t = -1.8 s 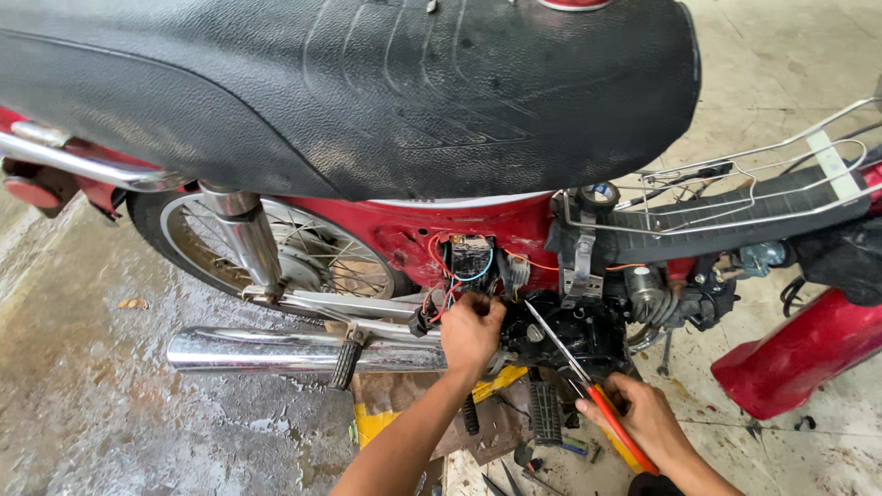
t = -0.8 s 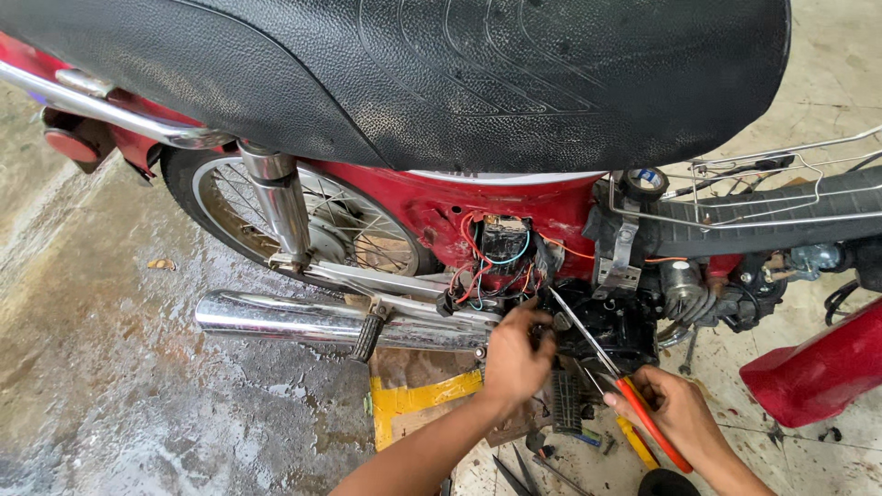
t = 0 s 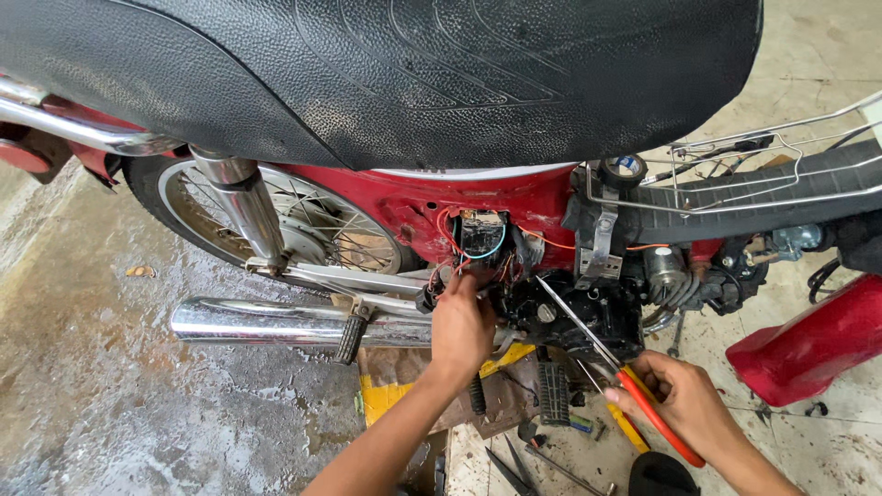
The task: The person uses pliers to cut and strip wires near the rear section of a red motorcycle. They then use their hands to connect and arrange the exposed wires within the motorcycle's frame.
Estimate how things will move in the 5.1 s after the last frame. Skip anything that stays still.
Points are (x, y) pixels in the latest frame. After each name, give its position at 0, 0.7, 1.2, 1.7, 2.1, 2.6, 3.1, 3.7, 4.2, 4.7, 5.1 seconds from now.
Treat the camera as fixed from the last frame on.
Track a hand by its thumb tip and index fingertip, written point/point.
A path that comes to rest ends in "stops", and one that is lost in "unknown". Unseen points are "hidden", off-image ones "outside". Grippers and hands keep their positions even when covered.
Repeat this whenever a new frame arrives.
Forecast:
scissors with red and yellow handles: (617, 368) (605, 367) (559, 366) (537, 339) (540, 335) (542, 335) (543, 335) (542, 345) (558, 378) (552, 328) (555, 325)
left hand: (478, 313)/(490, 285) (498, 299)/(497, 302) (509, 297)/(509, 291) (508, 305)/(511, 303) (508, 304)/(509, 300) (507, 303)/(511, 302) (506, 302)/(510, 305) (510, 303)/(511, 300) (496, 293)/(500, 290) (500, 300)/(495, 311) (501, 302)/(490, 315)
right hand: (609, 400)/(626, 401) (596, 402)/(620, 398) (548, 403)/(579, 383) (518, 368)/(558, 360) (534, 365)/(568, 351) (537, 368)/(572, 351) (551, 375)/(573, 349) (534, 392)/(543, 372) (563, 405)/(589, 376) (553, 359)/(583, 333) (569, 368)/(588, 334)

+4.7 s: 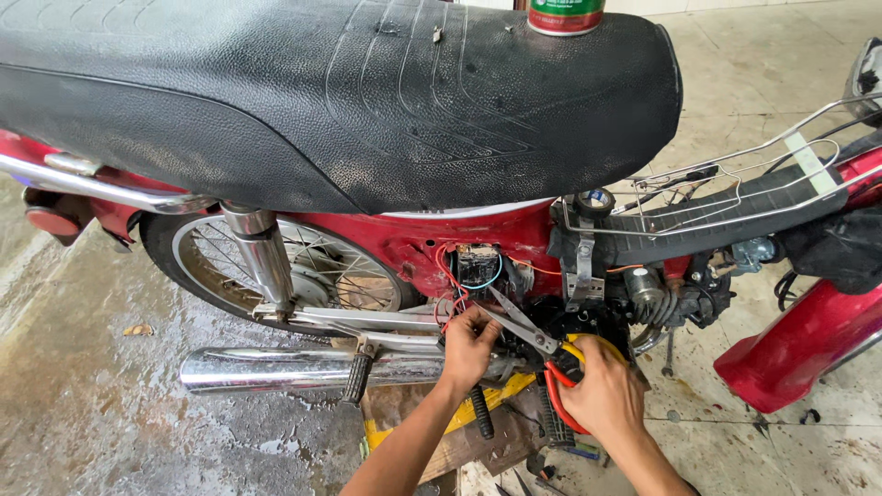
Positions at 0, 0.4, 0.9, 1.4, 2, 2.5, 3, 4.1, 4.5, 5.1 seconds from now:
scissors with red and yellow handles: (550, 349) (552, 347) (554, 346) (553, 343) (552, 341) (551, 352) (554, 359) (667, 354) (646, 359) (629, 362)
bundle of motorcycle wires: (473, 304) (474, 305) (475, 305) (473, 306) (475, 307) (476, 306) (480, 304) (481, 296) (495, 285) (492, 289)
left hand: (500, 327)/(496, 337) (500, 329)/(491, 341) (502, 329)/(492, 341) (502, 329)/(490, 341) (503, 331)/(494, 342) (507, 327)/(499, 337) (514, 326)/(514, 328) (498, 298)/(499, 302) (526, 307)/(528, 305) (518, 296)/(522, 301)
right hand: (554, 378)/(578, 351) (570, 388)/(583, 352) (576, 386)/(584, 354) (574, 380)/(582, 345) (577, 376)/(583, 342) (556, 381)/(562, 353) (565, 396)/(559, 377) (640, 389)/(645, 371) (625, 395)/(626, 373) (617, 401)/(615, 382)

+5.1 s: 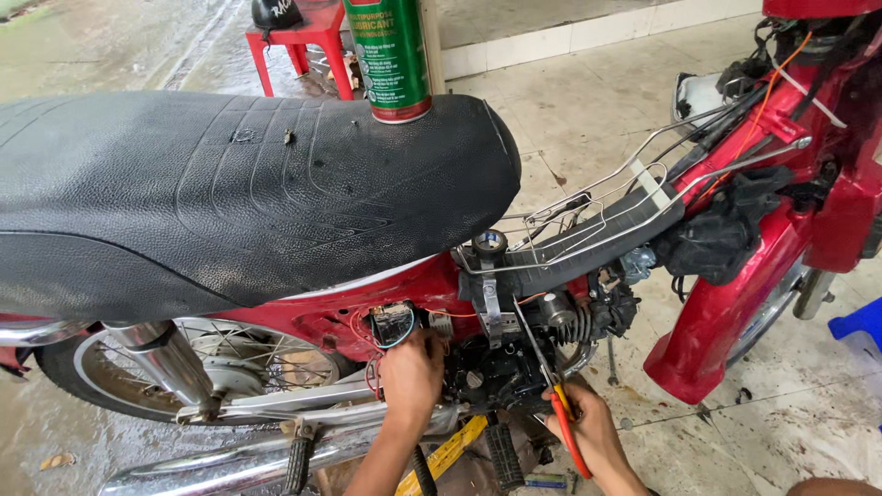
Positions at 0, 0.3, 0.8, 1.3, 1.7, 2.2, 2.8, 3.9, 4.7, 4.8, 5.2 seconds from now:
scissors with red and yellow handles: (551, 386) (549, 386) (534, 403) (516, 428) (505, 428) (475, 409) (474, 408) (476, 408) (504, 420) (522, 427) (552, 434)
bundle of motorcycle wires: (408, 343) (406, 346) (396, 377) (404, 368) (404, 371) (399, 373) (399, 372) (398, 371) (405, 362) (406, 359) (406, 353)
left hand: (433, 345)/(440, 348) (433, 350)/(432, 352) (432, 454)/(442, 447) (422, 386)/(423, 382) (424, 389)/(425, 404) (422, 391)/(428, 393) (424, 390)/(427, 399) (429, 384)/(423, 392) (427, 383)/(423, 370) (427, 377)/(426, 366) (435, 364)/(441, 361)
right hand: (547, 427)/(542, 408) (546, 425)/(540, 408) (529, 437)/(527, 424) (527, 467)/(524, 442) (507, 468)/(513, 455) (483, 448)/(500, 443) (488, 434)/(484, 428) (493, 445)/(497, 449) (513, 465)/(515, 468) (532, 471)/(538, 471) (562, 484)/(562, 483)

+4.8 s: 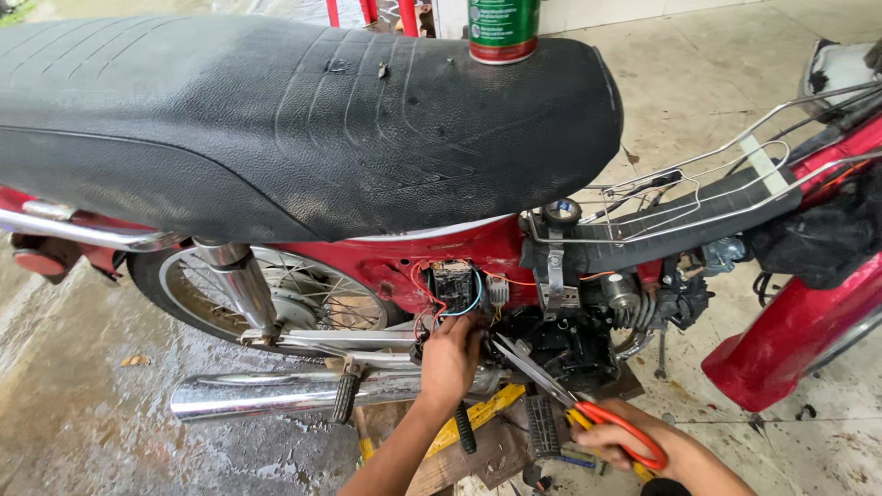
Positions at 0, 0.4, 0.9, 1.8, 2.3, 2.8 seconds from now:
scissors with red and yellow handles: (569, 402) (602, 415) (583, 395) (587, 403) (582, 394) (580, 398)
left hand: (478, 339)/(478, 328) (489, 327)/(494, 325) (485, 315)/(495, 312) (492, 313)/(496, 317) (483, 303)/(485, 297) (483, 314)/(489, 327)
right hand: (575, 446)/(580, 448) (607, 464)/(606, 464) (577, 438)/(575, 434) (585, 448)/(577, 442) stops

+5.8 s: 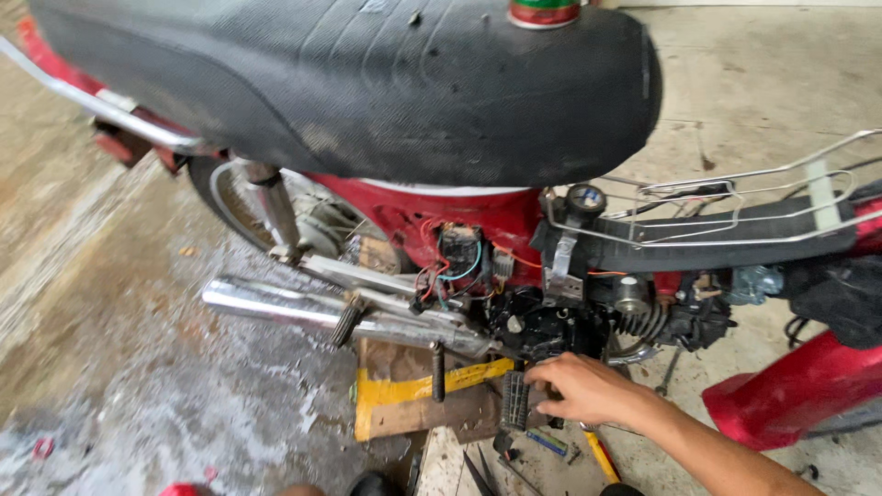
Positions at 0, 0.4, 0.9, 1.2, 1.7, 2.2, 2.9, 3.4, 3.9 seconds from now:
left hand: outside/(180, 454) (410, 348)/(436, 326) (480, 309)/(482, 295) (477, 282)/(484, 284) (487, 294)/(479, 292) (463, 288)/(456, 284) (465, 285)/(463, 278) (465, 291)/(452, 273) (460, 293)/(466, 286)
right hand: (542, 415)/(533, 397) (547, 416)/(536, 391) (535, 377)/(518, 361) (520, 358)/(506, 336) (489, 350)/(498, 289) (481, 349)/(475, 301) (482, 342)/(465, 301) (491, 364)/(494, 306) (506, 346)/(500, 297)

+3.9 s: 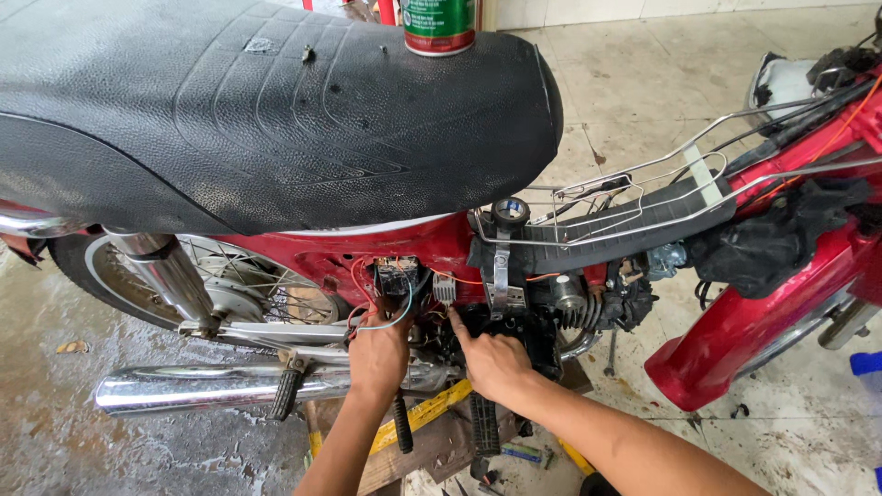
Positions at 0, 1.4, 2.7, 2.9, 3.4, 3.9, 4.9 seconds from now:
right hand: (470, 374)/(453, 325) (490, 374)/(454, 317) (517, 326)/(510, 317) (503, 331)/(472, 342) (466, 319)/(477, 332) (465, 321)/(456, 330) (410, 389)/(427, 321)

